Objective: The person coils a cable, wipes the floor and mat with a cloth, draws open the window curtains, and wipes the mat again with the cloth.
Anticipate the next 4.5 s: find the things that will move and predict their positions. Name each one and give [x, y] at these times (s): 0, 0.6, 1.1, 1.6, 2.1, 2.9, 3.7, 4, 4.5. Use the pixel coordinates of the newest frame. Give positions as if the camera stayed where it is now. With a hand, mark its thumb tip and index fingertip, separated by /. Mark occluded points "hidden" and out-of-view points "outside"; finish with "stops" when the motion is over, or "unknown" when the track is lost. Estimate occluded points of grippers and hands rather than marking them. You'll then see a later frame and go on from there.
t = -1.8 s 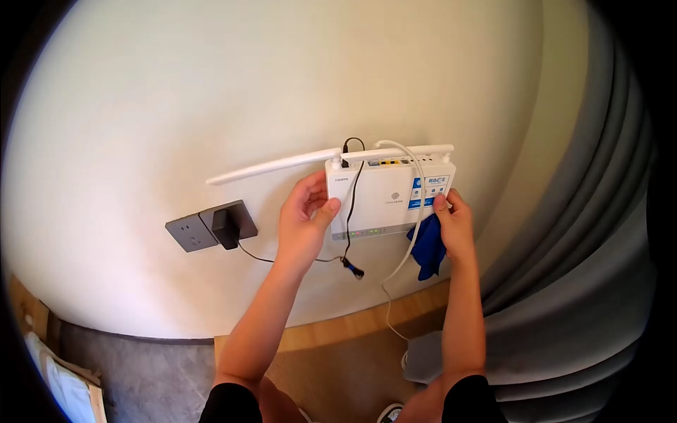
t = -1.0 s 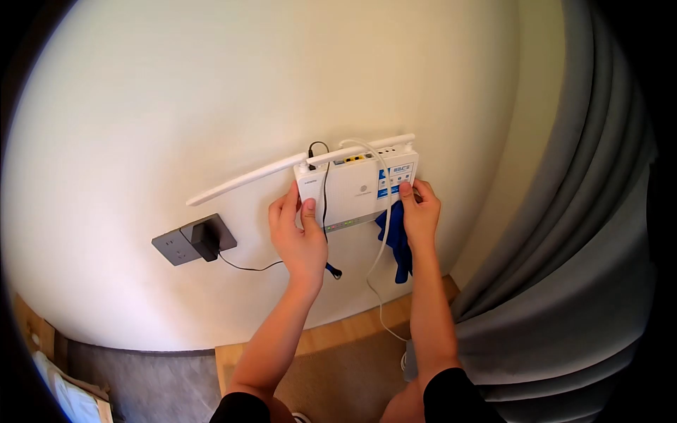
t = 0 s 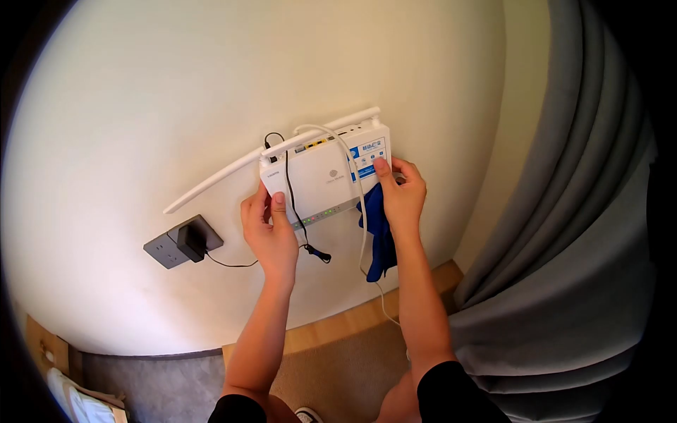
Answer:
blue cloth: [378, 233] [387, 237] [365, 312] [338, 341] [379, 354] [443, 315] [449, 277] [464, 271] [457, 269]
left hand: [277, 193]/[269, 181] [275, 217]/[260, 199] [370, 314]/[369, 296] [341, 343]/[343, 337] [382, 344]/[381, 346] [426, 313]/[429, 306] [406, 344]/[409, 342] [392, 354]/[394, 353] [401, 353]/[404, 351]
right hand: [377, 160]/[385, 158] [410, 168]/[410, 169] [372, 261]/[370, 267] [338, 331]/[339, 332] [398, 340]/[395, 332] [454, 300]/[454, 298] [461, 277]/[468, 274] [453, 276]/[463, 264] [447, 272]/[451, 268]

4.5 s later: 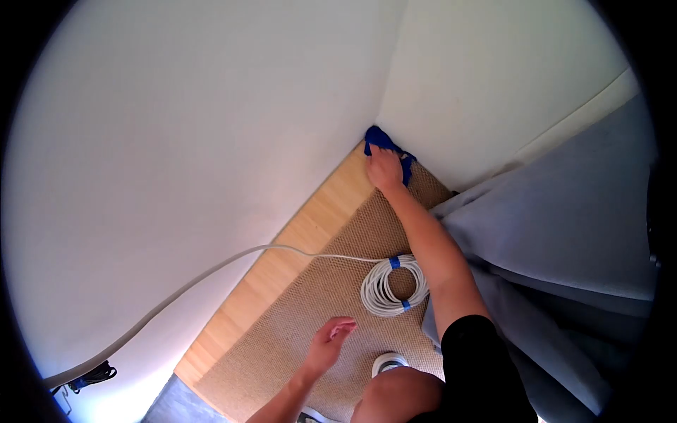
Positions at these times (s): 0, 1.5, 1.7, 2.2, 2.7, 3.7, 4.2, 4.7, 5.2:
blue cloth: [385, 147] [342, 198] [349, 181] [294, 244] [338, 197] [336, 315] [315, 228] [258, 297] [264, 303]
left hand: [348, 329]/[352, 321] [363, 326]/[366, 319] [365, 331]/[368, 325] [370, 339]/[373, 333] [363, 352]/[366, 346] [340, 323]/[337, 301] [310, 327]/[310, 314] [275, 336]/[268, 328] [384, 300]/[364, 292]
right hand: [370, 157]/[374, 147] [327, 205]/[328, 186] [344, 188]/[344, 180] [296, 257]/[287, 250] [341, 196]/[336, 180] [329, 307]/[327, 294] [308, 231]/[306, 211] [267, 324]/[253, 306] [419, 279]/[424, 261]

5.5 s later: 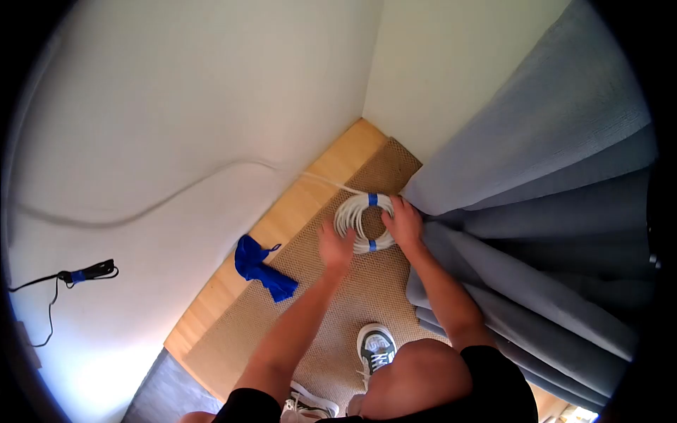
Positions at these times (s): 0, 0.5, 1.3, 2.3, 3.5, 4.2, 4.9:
blue cloth: [260, 268] [260, 268] [260, 268] [251, 262] [306, 191] [290, 209] [232, 274]
coiled white cable: [367, 222] [359, 148] [364, 155] stops
left hand: [350, 230]/[332, 219] [348, 173]/[336, 158] [341, 223]/[337, 207] [251, 288]/[248, 274] [253, 326]/[256, 319] [221, 374]/[218, 362] [223, 326]/[209, 311]
right hand: [384, 214]/[390, 197] [383, 143]/[388, 140] [384, 148]/[391, 148] [259, 284]/[249, 271] [306, 214]/[302, 186] [271, 225]/[280, 198] [224, 293]/[221, 271]

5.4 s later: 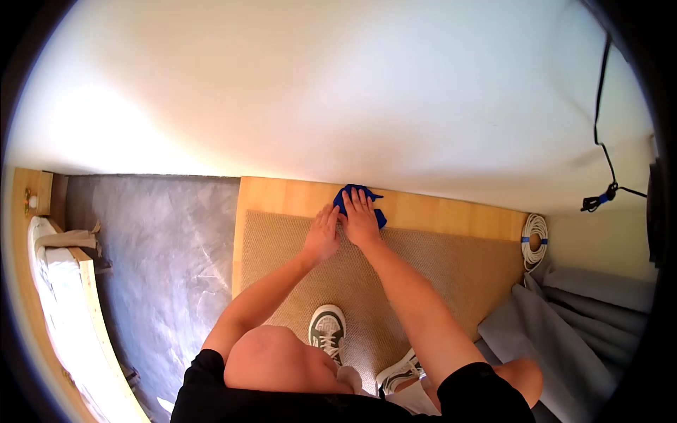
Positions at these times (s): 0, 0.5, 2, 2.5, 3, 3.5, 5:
blue cloth: [359, 203] [347, 202] [342, 234] [381, 260] [494, 230] [444, 213] [511, 291]
left hand: [334, 229]/[336, 207] [354, 216]/[355, 195] [302, 213]/[332, 206] [364, 251]/[375, 255] [339, 262]/[346, 260] [310, 267]/[317, 266] [389, 315]/[392, 308]
right hand: [340, 214]/[347, 192] [361, 242]/[363, 226] [364, 247]/[352, 239] [383, 275]/[387, 249] [496, 224]/[499, 229] [435, 218]/[449, 212] [513, 287]/[524, 282]

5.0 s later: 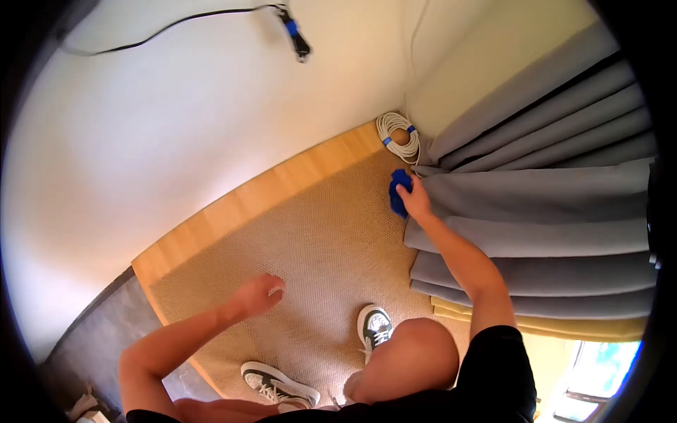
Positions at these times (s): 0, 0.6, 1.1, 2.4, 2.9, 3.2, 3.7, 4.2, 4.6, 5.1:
blue cloth: [400, 191] [392, 168] [365, 170] [363, 181] [321, 199] [408, 166] [334, 185] [377, 164] [316, 203] [330, 203]
left hand: [279, 292]/[280, 285] [334, 248]/[332, 236] [333, 267]/[332, 260] [312, 246]/[305, 224] [311, 247]/[301, 227] [317, 251]/[304, 225] [317, 253]/[304, 225] [291, 274]/[284, 246] [265, 286]/[255, 261] [257, 288]/[243, 261]
right hand: [397, 187]/[408, 175] [388, 169]/[396, 158] [361, 182]/[364, 168] [370, 179]/[372, 172] [326, 210]/[323, 198] [403, 169]/[411, 161] [337, 196]/[336, 184] [368, 173]/[372, 156] [305, 216]/[307, 199] [327, 201]/[340, 190]

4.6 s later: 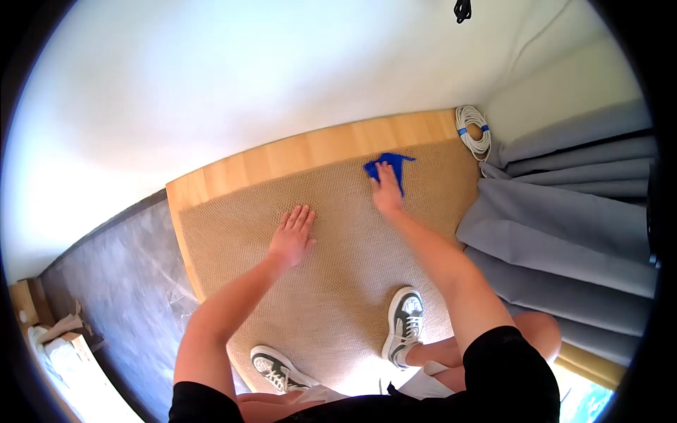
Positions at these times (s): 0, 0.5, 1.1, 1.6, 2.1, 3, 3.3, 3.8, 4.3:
blue cloth: [387, 169] [399, 174] [309, 185] [385, 163] [282, 189] [262, 207] [352, 173] [256, 202] [328, 180]
left hand: [313, 240]/[310, 211] [303, 240]/[297, 208] [304, 240]/[298, 207] [299, 243]/[291, 205] [295, 244]/[288, 208] [262, 256]/[253, 218] [258, 261]/[246, 224] [259, 261]/[246, 224] [252, 264]/[237, 226]
right hand: [372, 179]/[379, 163] [398, 171]/[412, 164] [309, 195]/[314, 177] [385, 172]/[394, 161] [285, 200]/[291, 185] [267, 206]/[275, 193] [351, 173]/[363, 167] [250, 214]/[259, 202] [318, 187]/[330, 176]

